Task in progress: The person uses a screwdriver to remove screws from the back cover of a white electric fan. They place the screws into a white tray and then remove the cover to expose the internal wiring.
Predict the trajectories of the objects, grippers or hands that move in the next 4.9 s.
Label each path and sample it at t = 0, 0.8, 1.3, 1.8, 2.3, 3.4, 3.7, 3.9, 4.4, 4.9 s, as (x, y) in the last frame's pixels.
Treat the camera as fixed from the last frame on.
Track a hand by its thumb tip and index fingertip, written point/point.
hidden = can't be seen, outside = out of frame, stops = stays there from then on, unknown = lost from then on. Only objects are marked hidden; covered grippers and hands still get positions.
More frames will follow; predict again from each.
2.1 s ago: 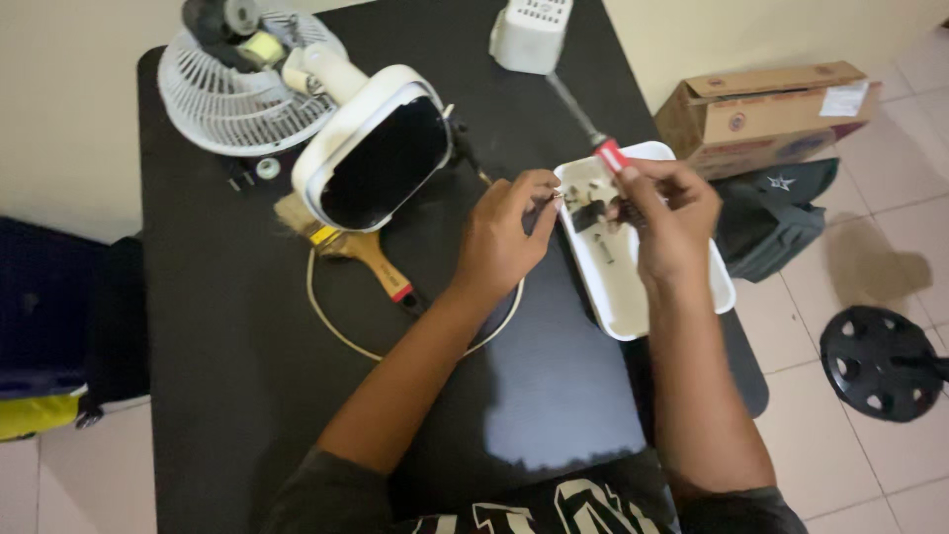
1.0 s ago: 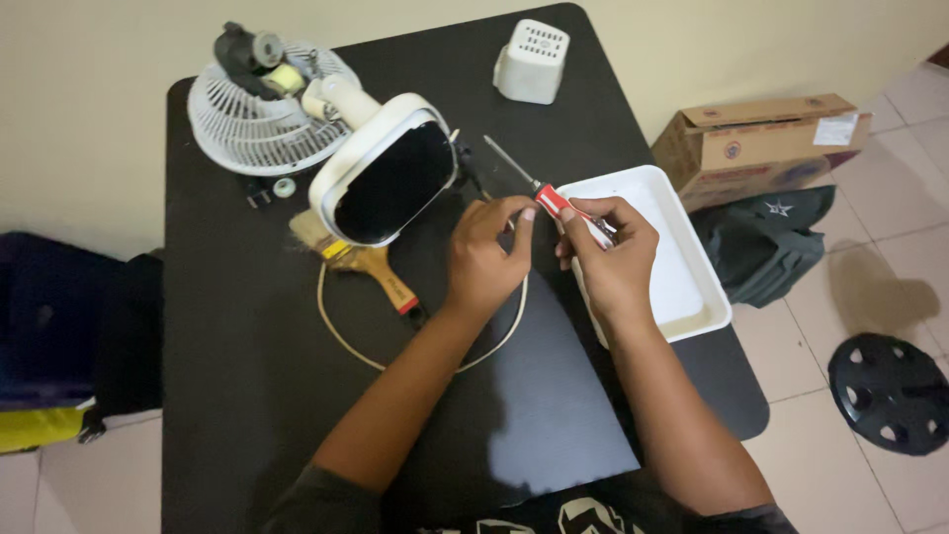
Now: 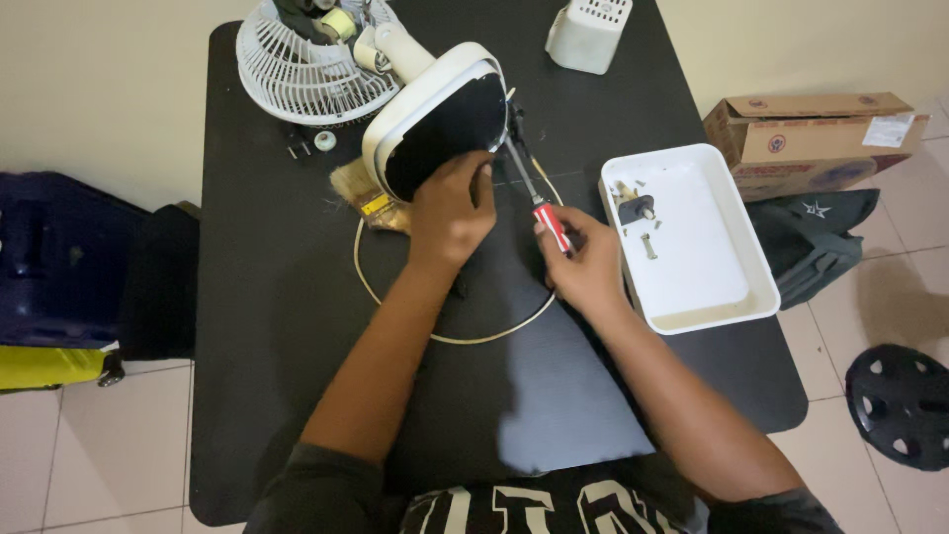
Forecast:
left hand: (484, 169)/(488, 157) (473, 172)/(472, 167) (476, 170)/(475, 166) (510, 176)/(504, 177) (534, 173)/(533, 194) (537, 167)/(540, 188) (532, 169)/(540, 184) (529, 167)/(541, 182) (536, 164)/(544, 181) (526, 165)/(545, 178)
right hand: (541, 228)/(543, 218) (546, 229)/(551, 207) (547, 230)/(552, 206) (551, 225)/(547, 216) (553, 227)/(554, 206) (554, 227)/(567, 210) (569, 214)/(557, 237) (562, 222)/(559, 233) (555, 221)/(571, 208) (547, 226)/(566, 219)

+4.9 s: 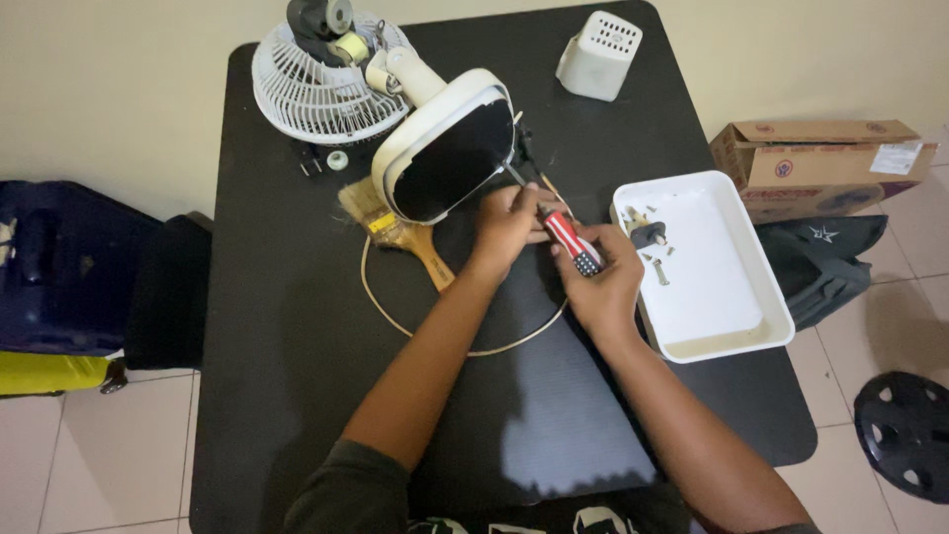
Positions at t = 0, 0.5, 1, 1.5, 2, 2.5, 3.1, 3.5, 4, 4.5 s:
left hand: (536, 185)/(554, 197) (533, 183)/(549, 189) (544, 182)/(548, 194) (546, 182)/(550, 197) (537, 178)/(548, 193) (535, 178)/(549, 185) (543, 178)/(552, 190) (538, 180)/(550, 184) (539, 196)/(505, 153) (516, 194)/(506, 156)
right hand: (556, 247)/(576, 240) (567, 235)/(570, 235) (581, 222)/(586, 225) (566, 238)/(586, 229) (572, 240)/(588, 222) (569, 237)/(583, 223) (575, 239)/(584, 221) (571, 242)/(573, 230) (565, 237)/(579, 214) (577, 242)/(579, 215)

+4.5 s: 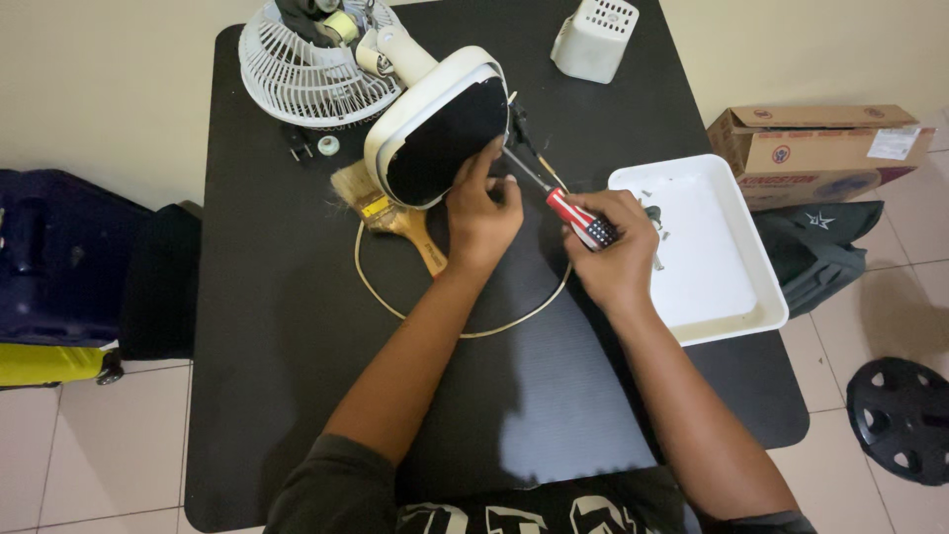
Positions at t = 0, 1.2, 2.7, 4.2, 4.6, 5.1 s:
screwdriver with stars-and-stripes handle: (553, 197) (688, 157) (504, 233) (489, 250) stops
small metal screw: hidden (657, 240) hidden (422, 210) stops
left hand: (509, 180)/(499, 141) (641, 246)/(652, 230) (416, 213)/(414, 215) (407, 213)/(374, 179) (407, 218)/(381, 189) (409, 213)/(391, 193)
right hand: (571, 228)/(572, 200) (696, 195)/(714, 173) (521, 255)/(519, 236) (507, 268)/(505, 249) stops

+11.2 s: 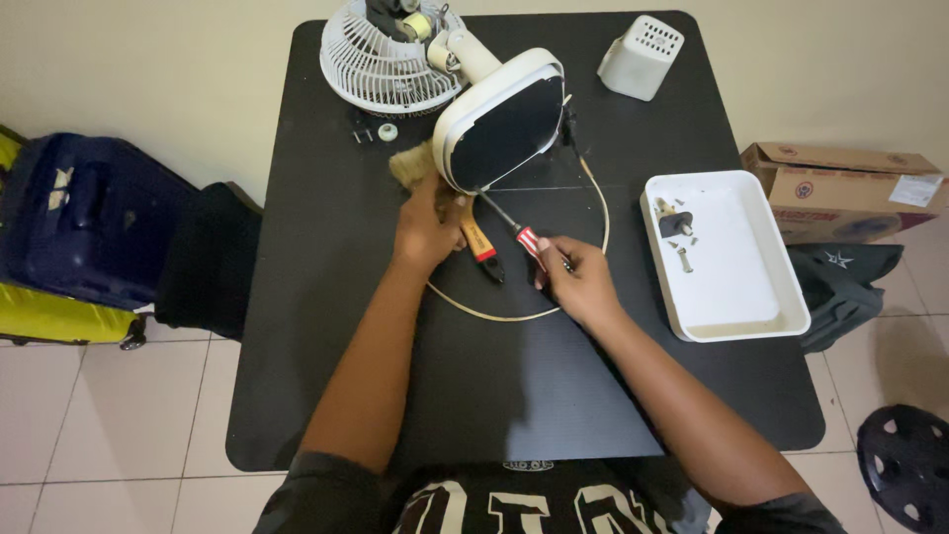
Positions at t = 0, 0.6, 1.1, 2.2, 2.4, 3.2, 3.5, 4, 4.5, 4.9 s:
screwdriver with stars-and-stripes handle: (525, 236) (524, 233) (536, 219) (540, 208) stops
white electric fan: (460, 82) (462, 79) (462, 68) (464, 54) (465, 57) (467, 58) (464, 61) stops
left hand: (466, 188)/(445, 156) (466, 181)/(442, 148) (472, 166)/(449, 131) (478, 154)/(463, 141) (477, 157)/(463, 144) (487, 169)/(464, 144) (488, 178)/(452, 129) (482, 173)/(458, 142) (484, 175)/(466, 151) (484, 177)/(462, 154)
right hand: (540, 242)/(535, 264) (532, 258)/(539, 236) (553, 228)/(555, 231) (552, 222)/(566, 222) (546, 226)/(562, 217) (556, 227)/(570, 219) (573, 222)/(568, 227) (552, 234)/(573, 220) (561, 222)/(570, 220) (560, 224)/(578, 206)

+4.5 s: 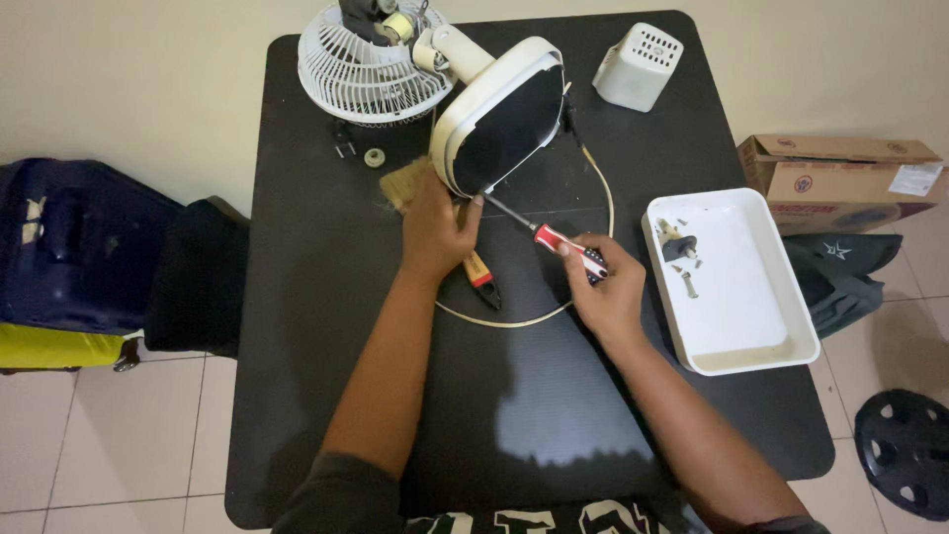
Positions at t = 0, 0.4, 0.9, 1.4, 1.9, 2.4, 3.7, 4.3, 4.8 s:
screwdriver with stars-and-stripes handle: (541, 233) (544, 229) (546, 253) (565, 335) (578, 342) (547, 254) (552, 246) (554, 250) (555, 254)
white electric fan: (451, 80) (452, 82) (458, 99) (463, 158) (464, 171) (450, 118) (462, 93) stops
left hand: (480, 197)/(459, 172) (480, 198)/(454, 174) (479, 217)/(453, 181) (489, 291)/(460, 258) (493, 303)/(461, 276) (475, 231)/(452, 205) (481, 210)/(447, 176) (486, 212)/(456, 174) (484, 211)/(457, 181)
right hand: (564, 246)/(573, 242) (563, 250)/(582, 229) (574, 269)/(577, 266) (604, 353)/(601, 343) (614, 358)/(613, 350) (584, 255)/(583, 265) (581, 265)/(583, 260) (582, 266)/(583, 266) (575, 269)/(582, 263)

